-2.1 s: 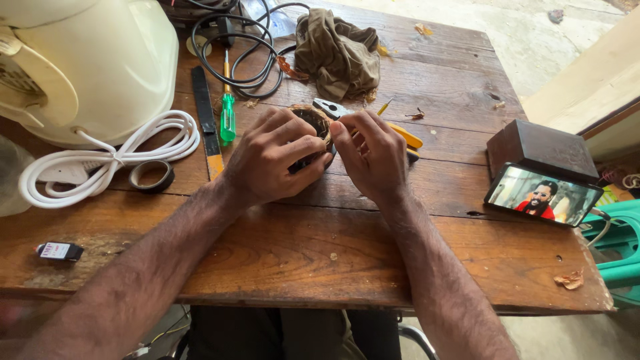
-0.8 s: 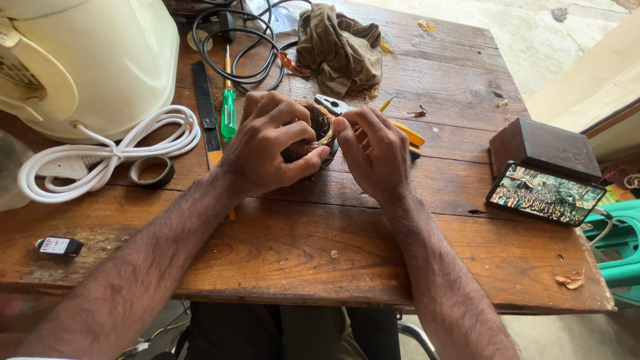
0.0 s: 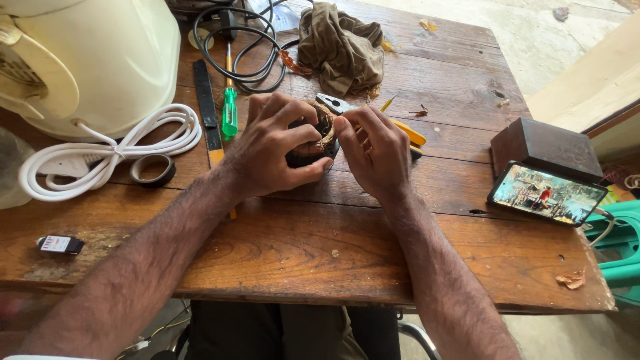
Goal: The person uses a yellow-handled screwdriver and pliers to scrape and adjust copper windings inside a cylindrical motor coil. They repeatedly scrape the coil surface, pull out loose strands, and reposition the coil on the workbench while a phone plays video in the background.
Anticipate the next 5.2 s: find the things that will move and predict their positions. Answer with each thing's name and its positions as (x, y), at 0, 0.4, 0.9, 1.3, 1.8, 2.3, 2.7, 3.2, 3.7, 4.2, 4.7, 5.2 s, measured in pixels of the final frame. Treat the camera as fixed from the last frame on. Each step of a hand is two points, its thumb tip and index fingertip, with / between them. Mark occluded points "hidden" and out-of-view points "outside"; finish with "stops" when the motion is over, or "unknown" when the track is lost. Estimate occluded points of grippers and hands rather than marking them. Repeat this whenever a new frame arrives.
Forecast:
left hand: (327, 169)/(315, 146) (327, 168)/(315, 145) (327, 168)/(313, 148) (327, 168)/(311, 148) (332, 158)/(324, 141) (334, 153)/(329, 145) (329, 141)/(316, 133) (326, 143)/(307, 128) (311, 134)/(300, 130) (320, 148)/(309, 133) (322, 139)/(310, 133) (325, 141)/(313, 130)
right hand: (339, 119)/(343, 121) (339, 120)/(343, 122) (339, 119)/(344, 122) (339, 119)/(344, 122) (339, 119)/(341, 122) (356, 113)/(343, 123) (322, 136)/(332, 130) (335, 128)/(335, 119) (334, 135)/(333, 119) (332, 127)/(337, 117) stops

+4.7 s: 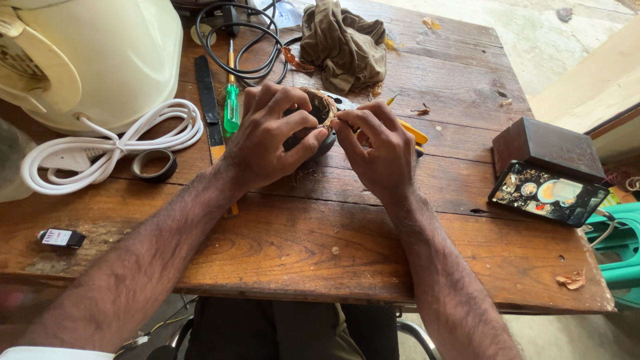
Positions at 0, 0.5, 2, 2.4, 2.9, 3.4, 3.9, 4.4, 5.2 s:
left hand: (323, 137)/(311, 130) (326, 139)/(314, 127) (327, 136)/(324, 125) (328, 137)/(326, 125) (330, 134)/(325, 128) (327, 139)/(322, 127) (324, 134)/(314, 126) (324, 135)/(312, 130) (323, 134)/(312, 131)
right hand: (334, 123)/(341, 115) (334, 124)/(341, 115) (342, 119)/(349, 116) (339, 118)/(344, 110) (335, 121)/(338, 115) (344, 116)/(352, 111) stops

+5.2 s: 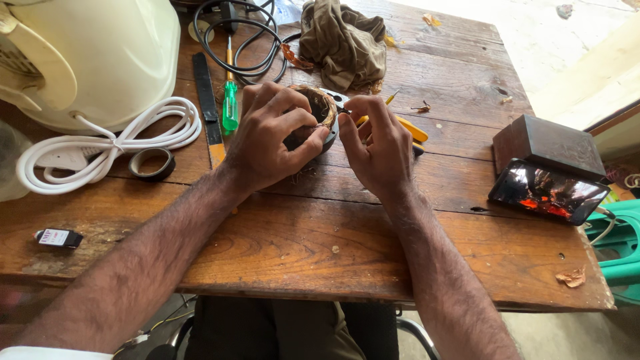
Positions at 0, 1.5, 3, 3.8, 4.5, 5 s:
cylindrical motor coil with copper windings: (309, 119) (307, 121) (308, 120) (305, 121) (303, 123) (289, 117)
left hand: (323, 132)/(311, 129) (326, 137)/(317, 124) (329, 134)/(333, 124) (334, 131)/(334, 125) (304, 100)/(305, 94) (238, 48)/(278, 37)
right hand: (342, 116)/(352, 105) (330, 121)/(333, 102) (334, 119)/(344, 118) (340, 120)/(355, 125) (378, 93)/(363, 97) (329, 24)/(335, 12)

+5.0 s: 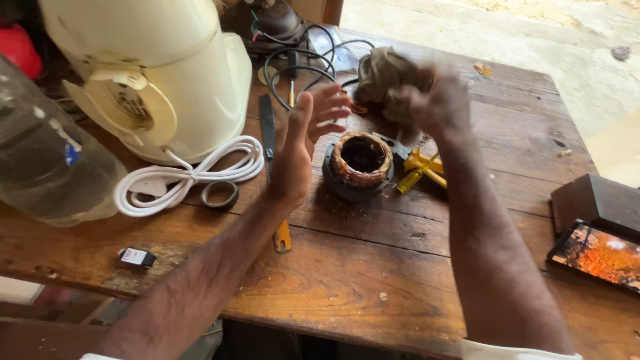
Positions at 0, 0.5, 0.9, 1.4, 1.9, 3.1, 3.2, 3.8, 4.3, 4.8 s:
cylindrical motor coil with copper windings: (359, 165) (359, 165) (359, 165) (359, 165) (359, 165) (364, 178) (363, 174) (362, 166) stops
crumpled olive-brown cloth: (390, 84) (344, 136) (423, 72) (440, 106) stops
left hand: (305, 96)/(339, 84) (293, 112)/(352, 86) (421, 149)/(409, 81) outside outside (390, 196)/(395, 177) (376, 188)/(389, 159) (369, 188)/(382, 170) (379, 181)/(379, 174) (377, 173)/(378, 171)
right hand: (386, 74)/(392, 63) (323, 158)/(374, 91) (443, 65)/(438, 59) (446, 66)/(463, 30) outside/(194, 355) (325, 283)/(320, 275) (394, 177)/(393, 171) (382, 183)/(388, 178) (378, 185)/(384, 177) (382, 190)/(380, 178)

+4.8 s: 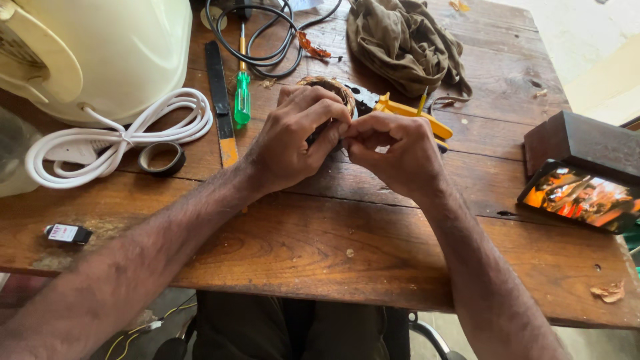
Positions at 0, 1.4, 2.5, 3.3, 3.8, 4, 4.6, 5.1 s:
cylindrical motor coil with copper windings: (324, 114) (325, 113) (329, 114) (326, 118) (327, 118) (326, 115) (321, 118) (323, 127)
left hand: (344, 127)/(345, 123) (347, 121)/(345, 118) (355, 131)/(352, 111) (350, 121)/(348, 106) (354, 120)/(353, 111) (360, 119)/(355, 113) (350, 103)/(347, 102) (346, 100)/(346, 94)
right hand: (352, 146)/(350, 132) (342, 147)/(351, 134) (352, 147)/(357, 134) (350, 140)/(351, 129) (347, 138)/(352, 129) (349, 140)/(352, 129) (340, 144)/(350, 134) (339, 136)/(341, 114)

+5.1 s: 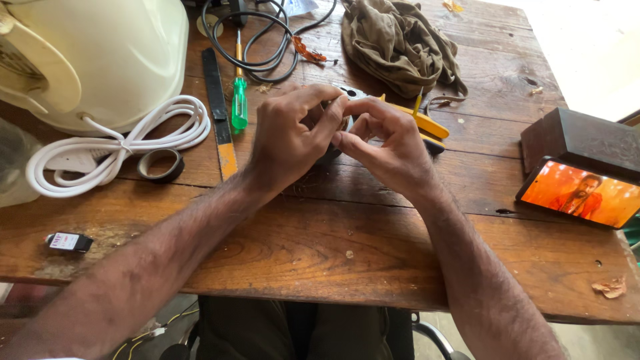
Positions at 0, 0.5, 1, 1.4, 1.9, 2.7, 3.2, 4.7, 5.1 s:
left hand: (342, 102)/(342, 96) (343, 115)/(342, 106) (334, 97)/(334, 92) (320, 94)/(319, 76) (330, 103)/(334, 82) (343, 119)/(334, 107) (330, 116)/(316, 124) (330, 121)/(330, 127) (317, 143)/(317, 130)
right hand: (336, 139)/(338, 116) (326, 133)/(338, 124) (328, 104)/(338, 107) (323, 99)/(328, 97) (332, 69)/(343, 77) (339, 84)/(348, 87) (317, 100)/(332, 97) (318, 91)/(333, 89) (362, 55)/(364, 51)

